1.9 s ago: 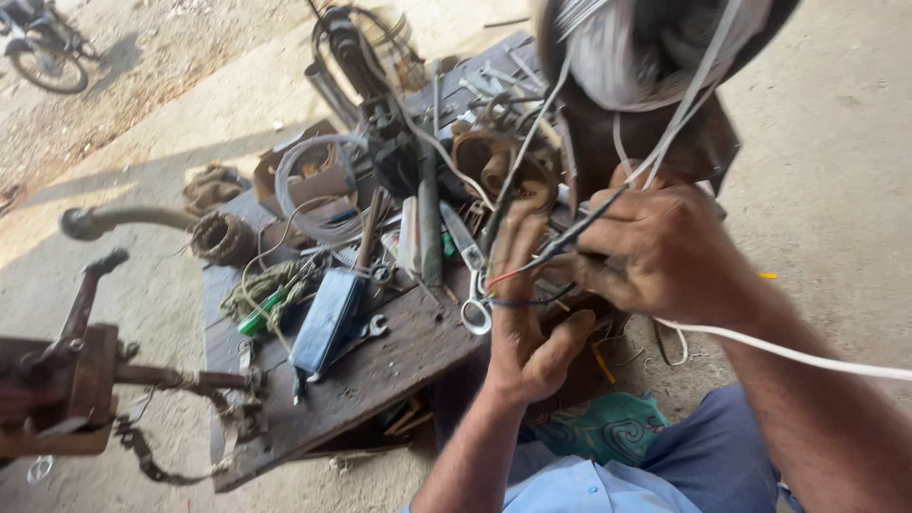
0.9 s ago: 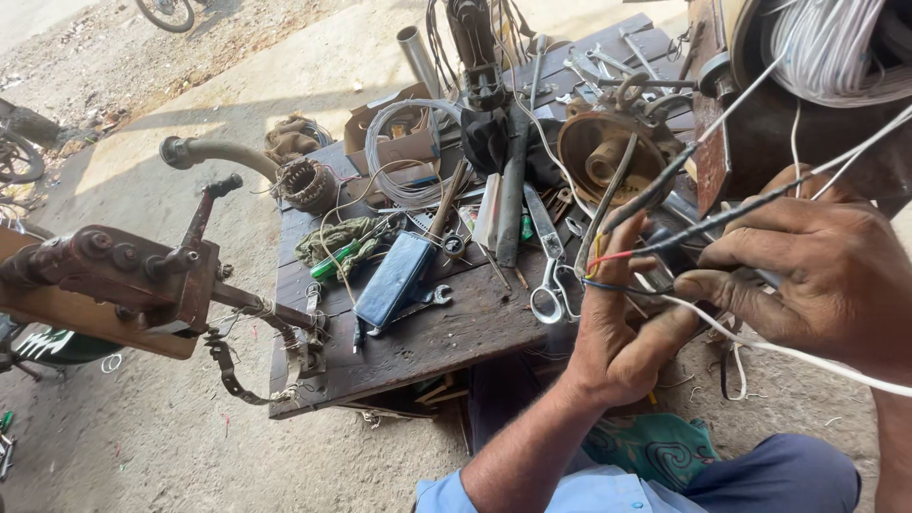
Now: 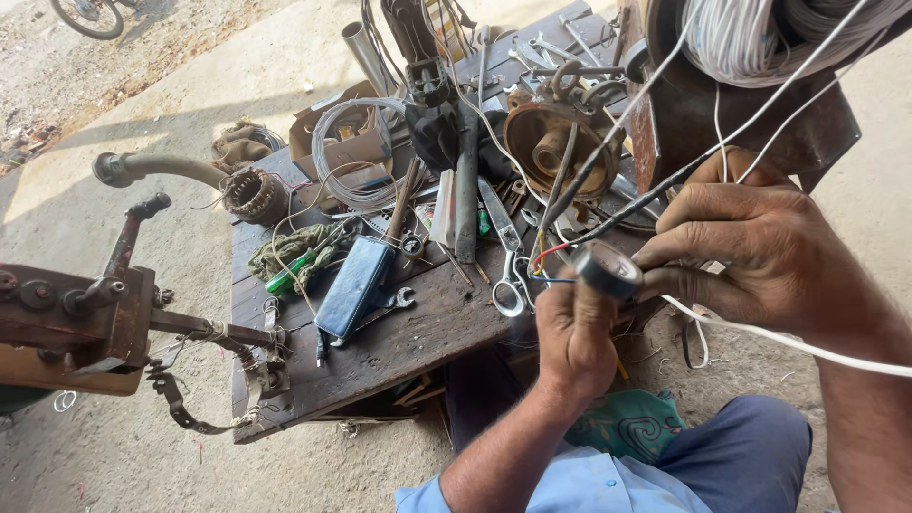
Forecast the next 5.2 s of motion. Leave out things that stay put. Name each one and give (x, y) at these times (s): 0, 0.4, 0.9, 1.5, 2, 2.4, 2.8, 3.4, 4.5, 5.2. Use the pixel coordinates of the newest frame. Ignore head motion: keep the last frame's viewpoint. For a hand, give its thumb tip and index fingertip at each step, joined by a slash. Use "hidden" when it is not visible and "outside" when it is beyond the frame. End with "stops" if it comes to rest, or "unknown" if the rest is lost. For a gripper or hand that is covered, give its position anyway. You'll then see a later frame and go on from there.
black electrical tape roll: (608, 269) (618, 283) (633, 305) (606, 241) (629, 302) (606, 261) (621, 279) (613, 274) (615, 280) (598, 314)
taped red, yellow and blue motor leads: (598, 231) (619, 229) (598, 226) (624, 232) (604, 222) (607, 221) (614, 228) (613, 227) (615, 231) (602, 226)
left hand: (602, 274)/(625, 278) (614, 277)/(611, 224) (613, 296)/(628, 266) (624, 293)/(596, 206) (608, 287)/(617, 259) (589, 256)/(627, 262) (604, 287)/(627, 242) (589, 271)/(620, 285) (595, 277)/(621, 282) (617, 359)/(582, 278)
right hand: (646, 295)/(641, 260) (637, 286)/(649, 252) (644, 287)/(627, 267) (620, 270)/(640, 249) (638, 290)/(617, 265) (630, 299)/(635, 265) (631, 298)/(627, 266) (622, 303)/(630, 267) (622, 308)/(636, 273) (686, 295)/(696, 292)

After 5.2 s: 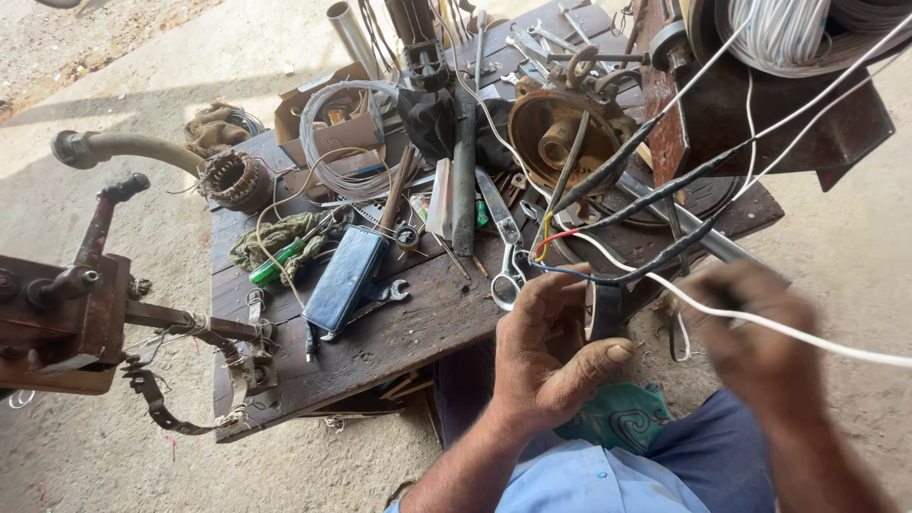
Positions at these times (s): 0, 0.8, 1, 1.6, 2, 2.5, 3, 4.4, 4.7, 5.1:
black electrical tape roll: (603, 309) (609, 311) (617, 328) (595, 359) (554, 307) (518, 261) (453, 271) stops
taped red, yellow and blue motor leads: (613, 219) (614, 222) (620, 216) (660, 224) (617, 218) (642, 215) (642, 215) (680, 191) (637, 191) (629, 203)
left hand: (622, 355)/(585, 272) (601, 340)/(600, 284) (599, 290)/(615, 257) (594, 311)/(606, 289) (578, 288)/(591, 262) (555, 297)/(530, 280) (544, 338)/(523, 317) (576, 241)/(628, 153) (558, 221)/(597, 181) (564, 240)/(598, 196)
right hand: (682, 291)/(691, 288) (608, 309)/(592, 279) (616, 310)/(596, 292) (580, 358)/(562, 354) (537, 294)/(541, 290) (510, 253)/(514, 234) (487, 283)/(489, 248) (743, 137)/(760, 122) (752, 174)/(795, 128) (647, 245)/(663, 181)

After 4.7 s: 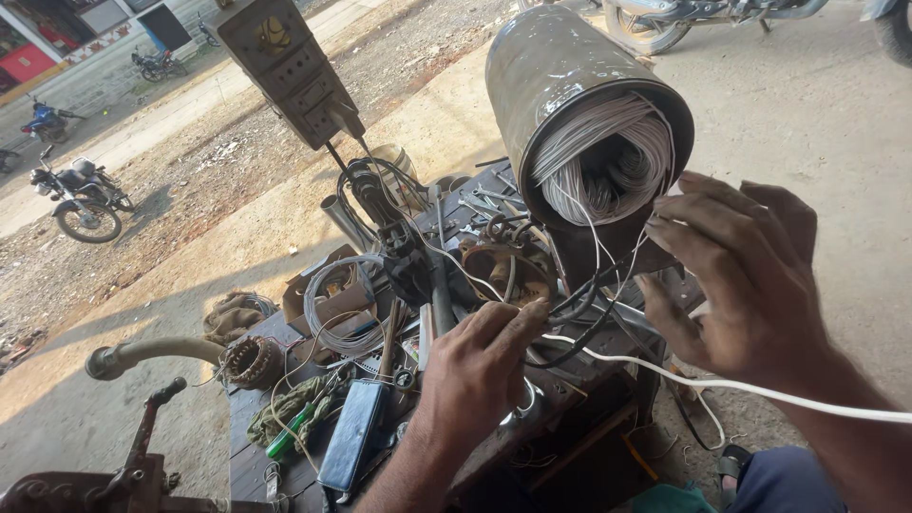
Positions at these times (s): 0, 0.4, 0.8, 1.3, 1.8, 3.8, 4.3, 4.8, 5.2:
taped red, yellow and blue motor leads: (570, 308) (566, 318) (557, 305) (578, 237) (571, 224) hidden hidden (570, 269) (570, 269)
left hand: (524, 343)/(542, 305) (533, 358)/(548, 316) (521, 326)/(529, 301) (530, 231)/(551, 216) (552, 199)/(594, 159) (520, 474)/(513, 468) outside/(600, 505) (593, 457)/(587, 459) (596, 437)/(577, 448)
right hand: (647, 277)/(656, 242) (598, 348)/(591, 294) (588, 325)/(576, 291) (574, 266)/(606, 252) (574, 230)/(591, 193) unknown

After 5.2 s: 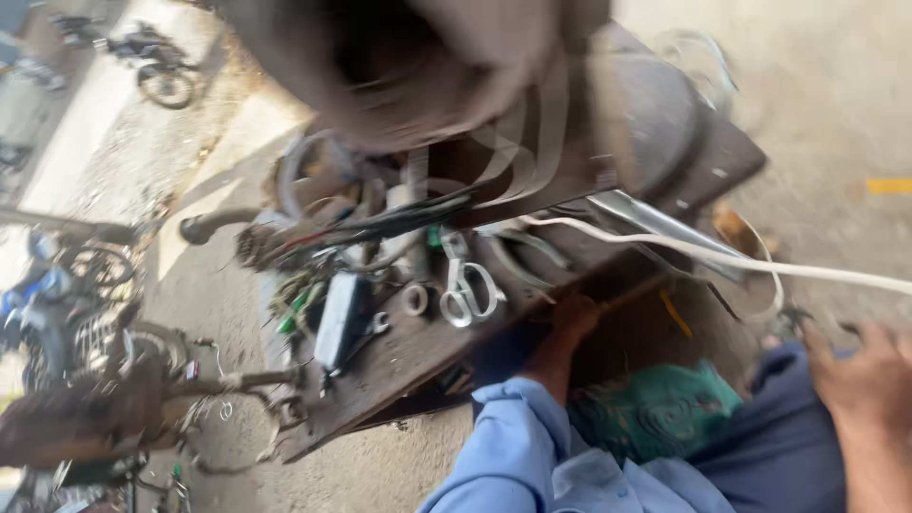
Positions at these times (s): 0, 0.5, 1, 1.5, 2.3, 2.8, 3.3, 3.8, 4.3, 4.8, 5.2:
taped red, yellow and blue motor leads: (392, 225) (392, 225) (392, 225) (392, 225) (392, 225) (392, 225) (392, 225) (392, 225) (392, 225) (392, 225) (573, 110)
pale yellow binding strip: hidden hidden hidden (628, 353) (722, 353) (710, 391) (702, 307) (677, 361) (663, 300) (607, 301) (712, 249)
left hand: (624, 296)/(604, 304) (622, 261)/(606, 273) (624, 264)/(617, 272) (640, 331)/(650, 315) (603, 323)/(621, 310) (636, 396)/(632, 334) (690, 350)/(667, 278) (578, 328)/(585, 320) (600, 290)/(617, 327) (556, 287)/(578, 296) (484, 188)/(469, 130)
right hand: (790, 290)/(841, 294) (764, 343)/(806, 349) (758, 345)/(795, 353) (726, 328)/(736, 344) (849, 274)/(811, 289) (858, 246)/(818, 259) (855, 240)/(830, 264) (814, 262)/(794, 203) (674, 326)/(689, 259) (660, 316)/(641, 266) (689, 193)/(680, 146)

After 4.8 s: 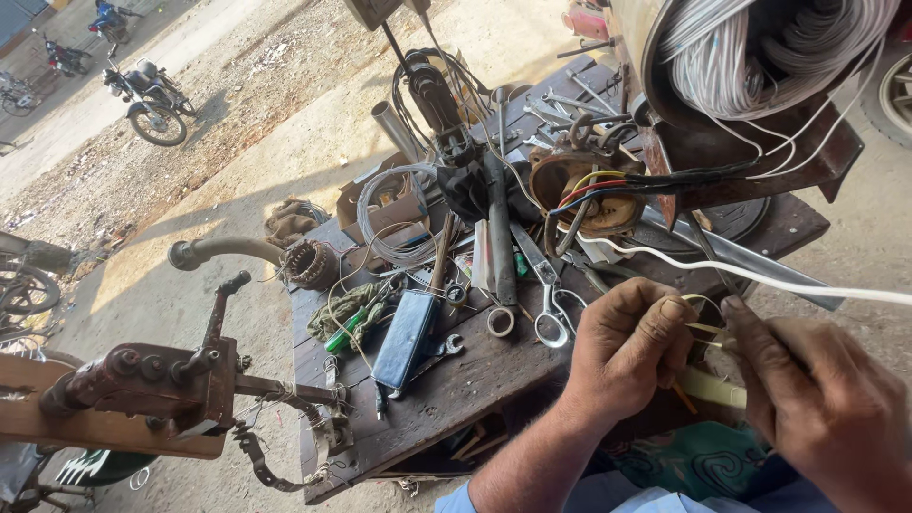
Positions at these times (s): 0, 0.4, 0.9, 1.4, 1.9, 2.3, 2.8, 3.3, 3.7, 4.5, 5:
taped red, yellow and blue motor leads: (663, 182) (659, 175) (680, 189) (693, 187) (708, 185) (714, 185) (716, 183) (673, 186) stops
pale yellow binding strip: (707, 331) (813, 285) (805, 277) (811, 262) (837, 253) (841, 247) (845, 246) (855, 227) (808, 243) (804, 271) (815, 254)
left hand: (675, 306)/(688, 320) (621, 212)/(610, 164) (672, 157)/(642, 109) (693, 170)/(638, 112) (711, 178)/(654, 120) (715, 185)/(667, 132) (717, 185)/(678, 125) (661, 252)/(642, 239) (727, 255)/(714, 222) (624, 262)/(628, 254) (639, 311)/(603, 250)
right hand: (741, 355)/(734, 303) (786, 241)/(788, 199) (806, 110)/(799, 95) (833, 68)/(814, 81) (836, 64)/(817, 73) (843, 62)/(827, 67) (864, 75)/(855, 86) (861, 156)/(844, 157) (847, 189)/(826, 179) (829, 124)/(811, 108) (845, 79)/(810, 59)

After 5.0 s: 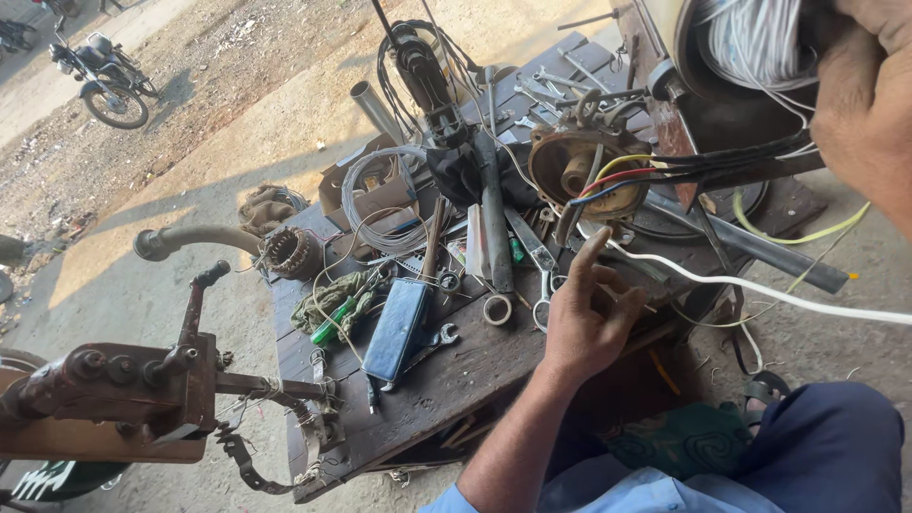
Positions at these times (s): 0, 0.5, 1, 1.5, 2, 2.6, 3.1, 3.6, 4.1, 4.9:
taped red, yellow and blue motor leads: (695, 167) (695, 167) (695, 167) (682, 157) (688, 166) (720, 144) (711, 147) (705, 152) (702, 160) (726, 144)
pale yellow binding strip: (819, 235) (829, 209) (772, 213) (751, 234) (735, 233) (772, 249) (776, 246) (774, 237) (763, 228) (748, 267)
left hand: (637, 295)/(601, 234) (576, 294)/(579, 275) (658, 339)/(641, 273) (641, 155)/(626, 102) (673, 105)/(665, 51) (668, 95)/(648, 55) (655, 106)/(644, 82) (649, 94)/(634, 81) (659, 93)/(634, 83) (669, 93)/(620, 64)
right hand: (858, 54)/(823, 32) (857, 13)/(851, 19) (800, 56)/(797, 50) (783, 57)/(760, 12) (762, 61)/(723, 34) (686, 69)/(666, 55) (722, 17)/(667, 24) (728, 23)/(657, 67) outside/(652, 38) (761, 9)/(710, 105)

